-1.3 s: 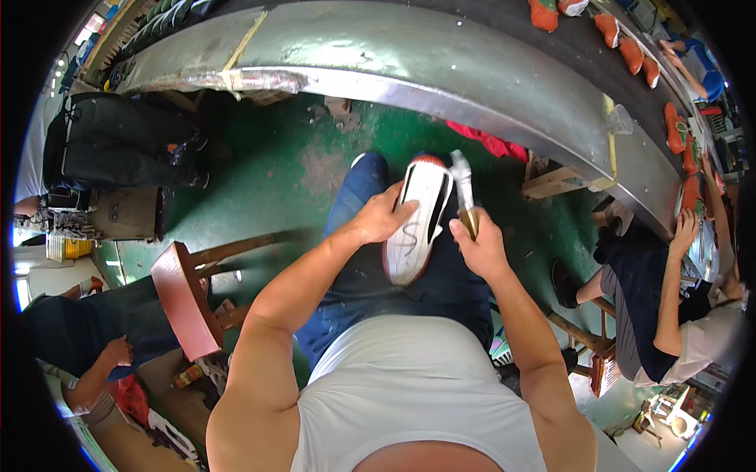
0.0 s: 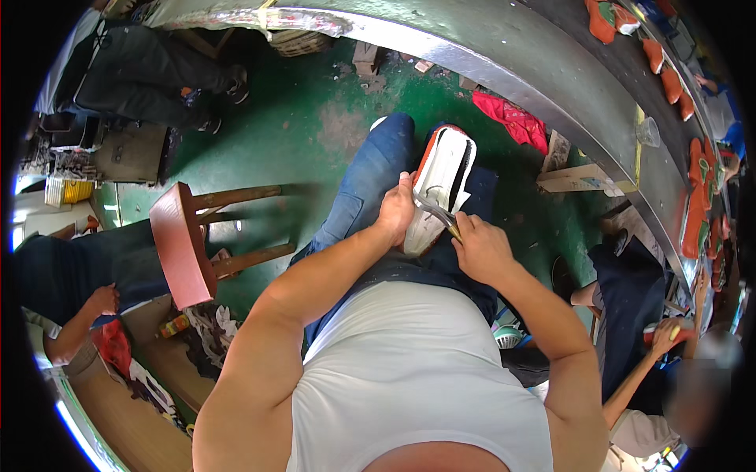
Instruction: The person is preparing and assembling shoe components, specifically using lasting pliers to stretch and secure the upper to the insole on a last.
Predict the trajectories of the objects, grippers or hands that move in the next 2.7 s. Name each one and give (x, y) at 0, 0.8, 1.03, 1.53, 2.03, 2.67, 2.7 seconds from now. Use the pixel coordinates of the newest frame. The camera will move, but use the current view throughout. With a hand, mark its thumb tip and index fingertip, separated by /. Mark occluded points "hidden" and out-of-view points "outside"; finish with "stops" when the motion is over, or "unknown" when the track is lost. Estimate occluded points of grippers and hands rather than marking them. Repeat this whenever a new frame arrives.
orange shoe on a last with white insole: (438, 189) (441, 184) (441, 183) (440, 190) (452, 173) (451, 206) (449, 206)
metal lasting pliers: (443, 217) (472, 186) (478, 158) (481, 207) (506, 223) (481, 214) (483, 213)
left hand: (405, 171)/(423, 175) (431, 191)/(437, 160) (438, 191)/(445, 162) (420, 235)/(413, 172) (495, 122)/(484, 113) (440, 201)/(429, 205) (441, 201)/(430, 204)
right hand: (461, 242)/(464, 220) (482, 211)/(484, 201) (480, 177)/(480, 175) (477, 230)/(474, 230) (494, 244)/(491, 236) (489, 232)/(485, 231) (491, 231)/(489, 232)

